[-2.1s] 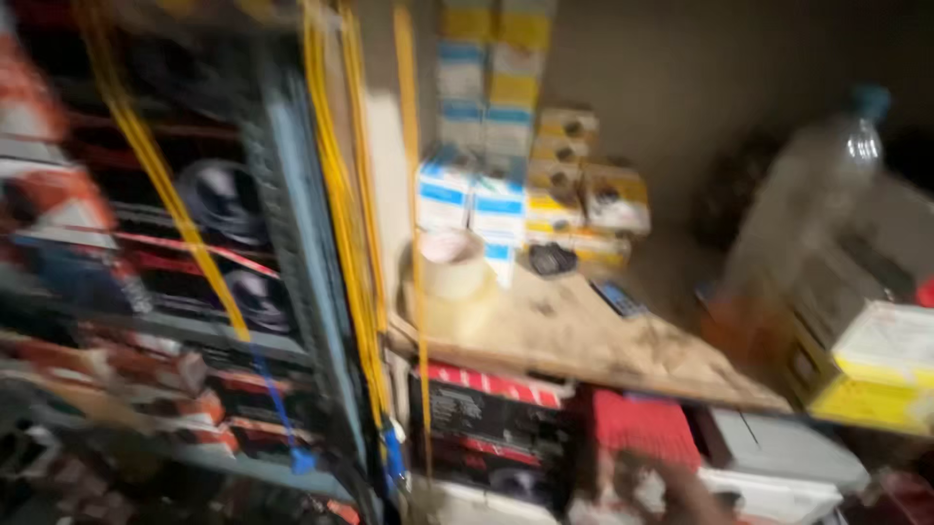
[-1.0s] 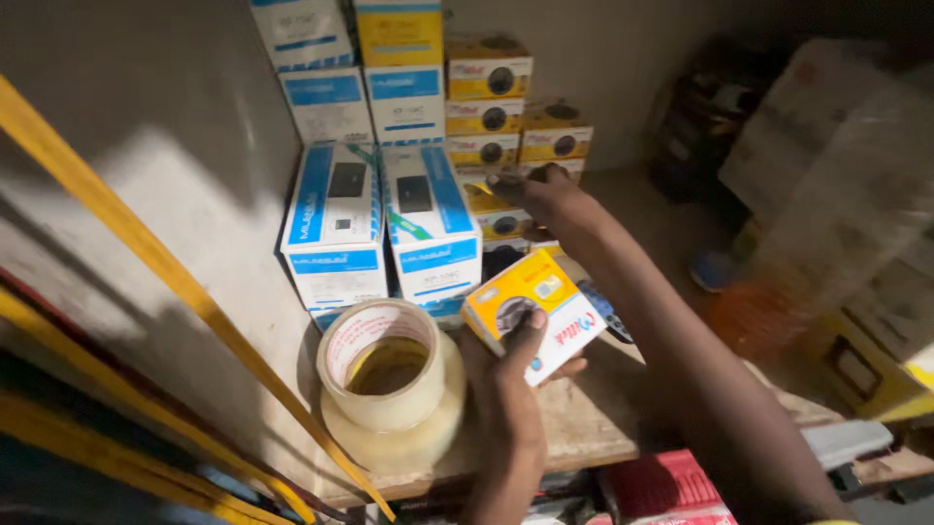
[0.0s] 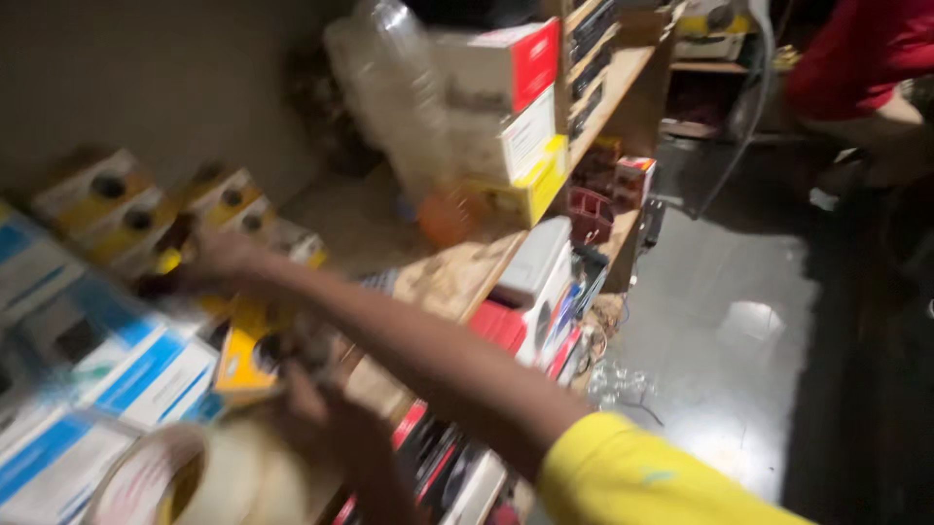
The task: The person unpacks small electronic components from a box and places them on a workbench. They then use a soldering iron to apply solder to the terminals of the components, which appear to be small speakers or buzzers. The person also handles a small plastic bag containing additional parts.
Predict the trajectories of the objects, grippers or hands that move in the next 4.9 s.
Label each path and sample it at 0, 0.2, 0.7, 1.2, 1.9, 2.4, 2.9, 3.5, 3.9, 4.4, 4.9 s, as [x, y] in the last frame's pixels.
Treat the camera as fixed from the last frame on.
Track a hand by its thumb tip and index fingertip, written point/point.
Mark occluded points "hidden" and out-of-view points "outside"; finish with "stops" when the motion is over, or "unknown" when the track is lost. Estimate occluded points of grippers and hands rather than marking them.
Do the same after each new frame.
yellow and white small box: [260, 359] [386, 292] [580, 189] [895, 160] outside outside outside outside outside outside outside
yellow and white small box: [172, 262] [374, 266] [730, 273] outside hidden hidden outside stops
left hand: [295, 348]/[298, 347] [382, 324]/[381, 328] [617, 205]/[605, 214] [900, 139]/[884, 155] outside outside outside outside outside outside outside
right hand: [136, 282]/[155, 232] [200, 247]/[218, 239] [721, 131]/[719, 131] outside outside outside outside outside outside outside outside

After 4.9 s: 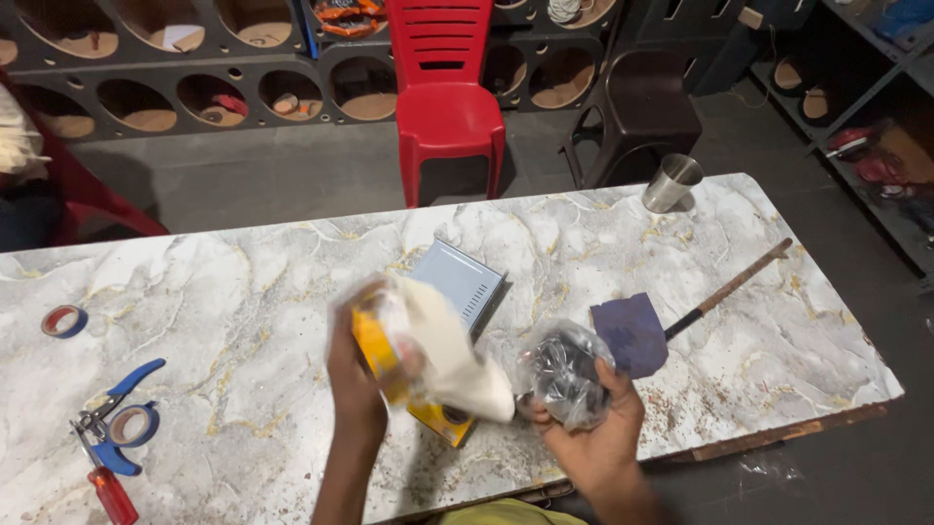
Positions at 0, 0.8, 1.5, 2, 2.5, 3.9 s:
yellow and white small box: [445, 420] [445, 420] [445, 420] [409, 418] [441, 435] [532, 419]
small round black speaker: [563, 375] [461, 419] [350, 444] [343, 430] stops
clear plastic wrapper: [563, 375] [473, 415] outside hidden hidden hidden
left hand: [416, 347]/[381, 291] [445, 426]/[433, 388] outside [370, 503]/[346, 471] [415, 345]/[474, 367] [491, 396]/[499, 360]
right hand: [606, 363]/[566, 348] [505, 384]/[484, 377] [348, 443]/[365, 415] [397, 443]/[426, 382] outside/[442, 428] [562, 385]/[570, 414]

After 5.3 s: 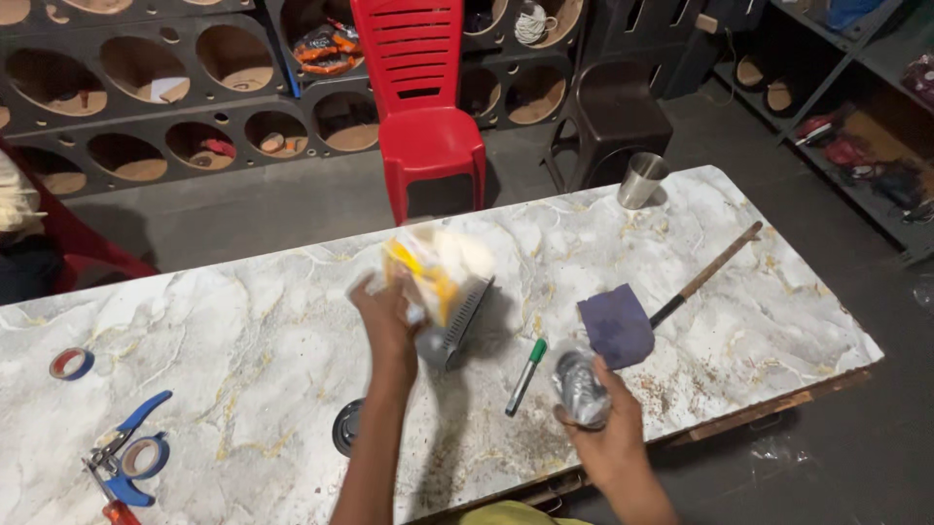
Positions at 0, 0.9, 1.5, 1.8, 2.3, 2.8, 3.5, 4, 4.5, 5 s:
small round black speaker: [581, 388] [495, 391] [439, 423] [426, 421] stops
clear plastic wrapper: [581, 388] [499, 391] outside outside outside outside hidden hidden hidden hidden
clear plastic bag of parts: hidden hidden hidden hidden hidden [423, 510] [423, 510] outside outside outside
left hand: [412, 280]/[393, 267] [469, 399]/[460, 378] outside outside outside outside outside outside outside outside
right hand: [604, 370]/[584, 364] [543, 360]/[509, 364] [447, 403]/[459, 396] [458, 410]/[468, 389] outside outside outside outside outside outside

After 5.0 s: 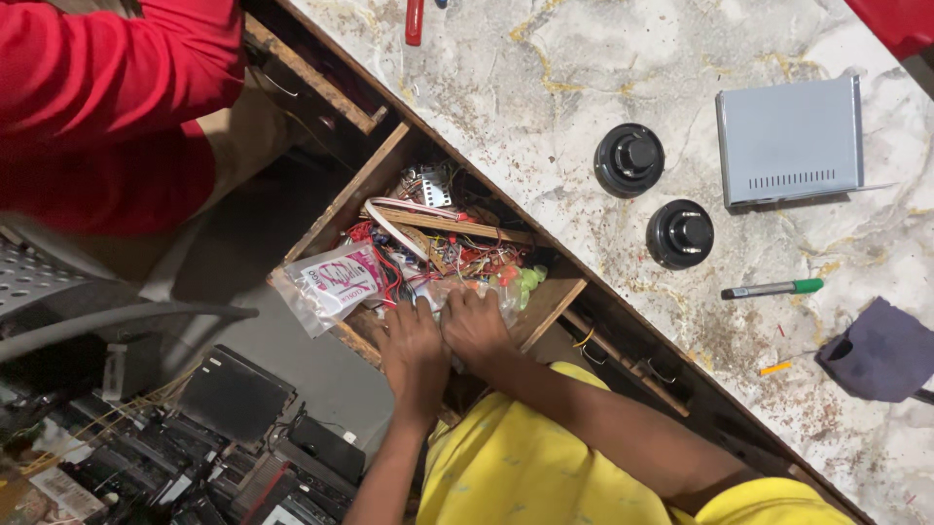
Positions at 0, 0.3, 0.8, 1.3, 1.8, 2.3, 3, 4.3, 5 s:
clear plastic bag of parts: [470, 302] [470, 304] [469, 319] [473, 316] [487, 299] [479, 319] [466, 327] [484, 333] [461, 319]
left hand: [432, 322]/[422, 310] [442, 335]/[422, 308] [441, 336]/[423, 311] [440, 334]/[423, 312] [437, 329]/[425, 315] [436, 319]/[424, 313] [428, 343]/[444, 310] [411, 321]/[409, 311] [414, 284]/[412, 277]
right hand: [456, 327]/[457, 315] [455, 331]/[454, 308] [473, 298]/[478, 282] [489, 279]/[487, 264] [459, 318]/[460, 312] [460, 322]/[461, 316] [456, 313]/[461, 313] outside outside

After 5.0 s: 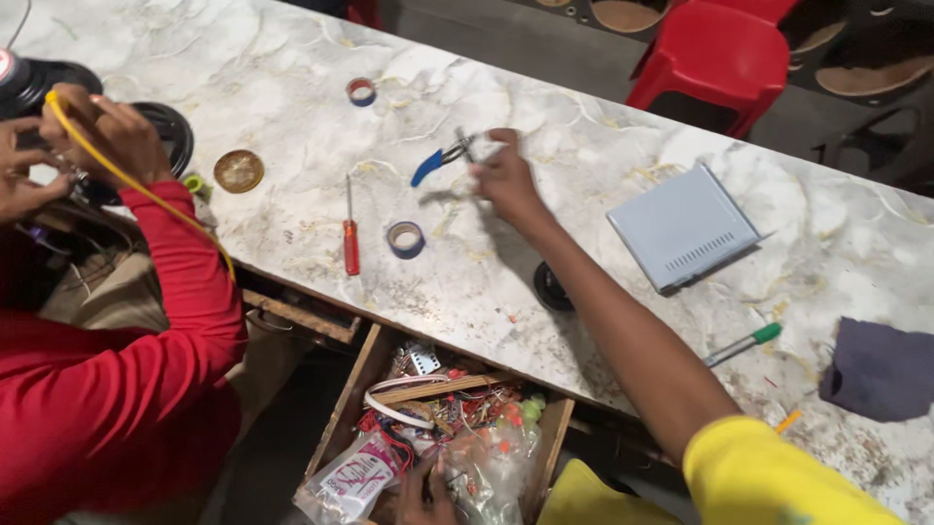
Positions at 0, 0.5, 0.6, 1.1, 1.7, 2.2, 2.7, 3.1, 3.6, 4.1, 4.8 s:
blue-handled wire cutter: [452, 153] [730, 426] [726, 432] [859, 435] [849, 446] [849, 456] [829, 445] [804, 431] [876, 408] outside outside
tiny electronic component: hidden hidden hidden [694, 384] [700, 398] [699, 382] [701, 381] [699, 379] [715, 372] [805, 387] [815, 440]
left hand: [435, 452]/[431, 445] [553, 360]/[558, 355] [594, 367]/[601, 359] [688, 400]/[682, 380] [695, 411]/[693, 392] [704, 392]/[696, 373] [704, 392]/[698, 375] [701, 389]/[692, 372] [722, 381]/[707, 368] [815, 396]/[794, 393] [818, 445]/[809, 444]
right hand: [476, 174]/[488, 146] [695, 417]/[697, 390] [674, 417]/[671, 393] [705, 392]/[699, 387] [715, 390]/[695, 390] [718, 419]/[703, 378] [712, 419]/[700, 370] [706, 409]/[706, 381] [724, 366]/[712, 366] [808, 390]/[803, 388] [831, 439]/[828, 442]

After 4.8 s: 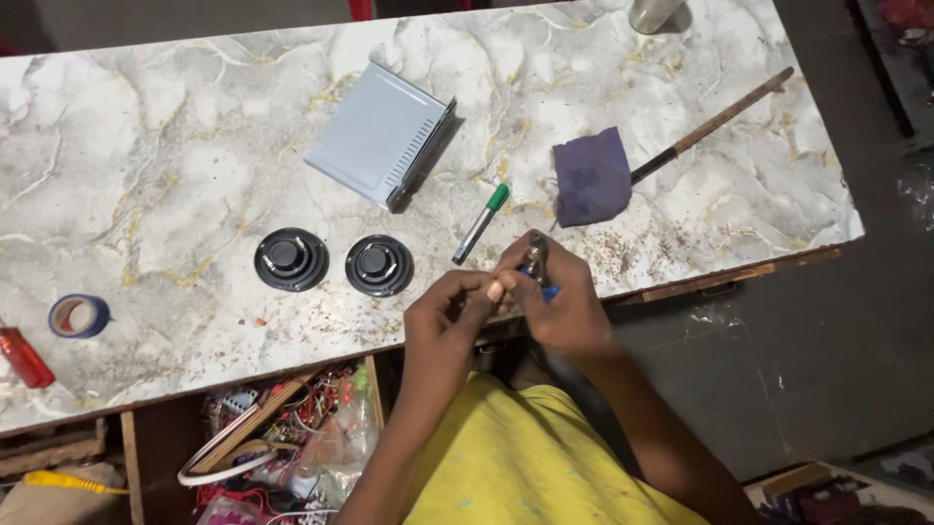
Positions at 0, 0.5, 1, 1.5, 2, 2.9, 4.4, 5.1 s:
blue-handled wire cutter: [537, 265] [488, 272] [453, 291] [467, 300] [394, 310] [389, 297] [417, 285] [410, 304]
tiny electronic component: [496, 283] [453, 299] [316, 326] hidden hidden hidden hidden hidden
tiny orange component: [260, 321] [260, 321] [260, 321] [287, 316] [317, 311] [358, 299] [366, 311] [381, 340]
left hand: [496, 287]/[500, 287] [453, 312]/[455, 307] [320, 330]/[313, 333] [264, 321]/[257, 321] [314, 316]/[318, 301] [356, 301]/[363, 288] [360, 310]/[344, 324] [386, 343]/[367, 332]
right hand: [504, 276]/[505, 279] [461, 290]/[463, 293] [431, 304]/[433, 309] [441, 306]/[443, 309] [389, 323]/[375, 292] [385, 315]/[364, 282] [381, 310]/[382, 303] [386, 332]/[392, 327]

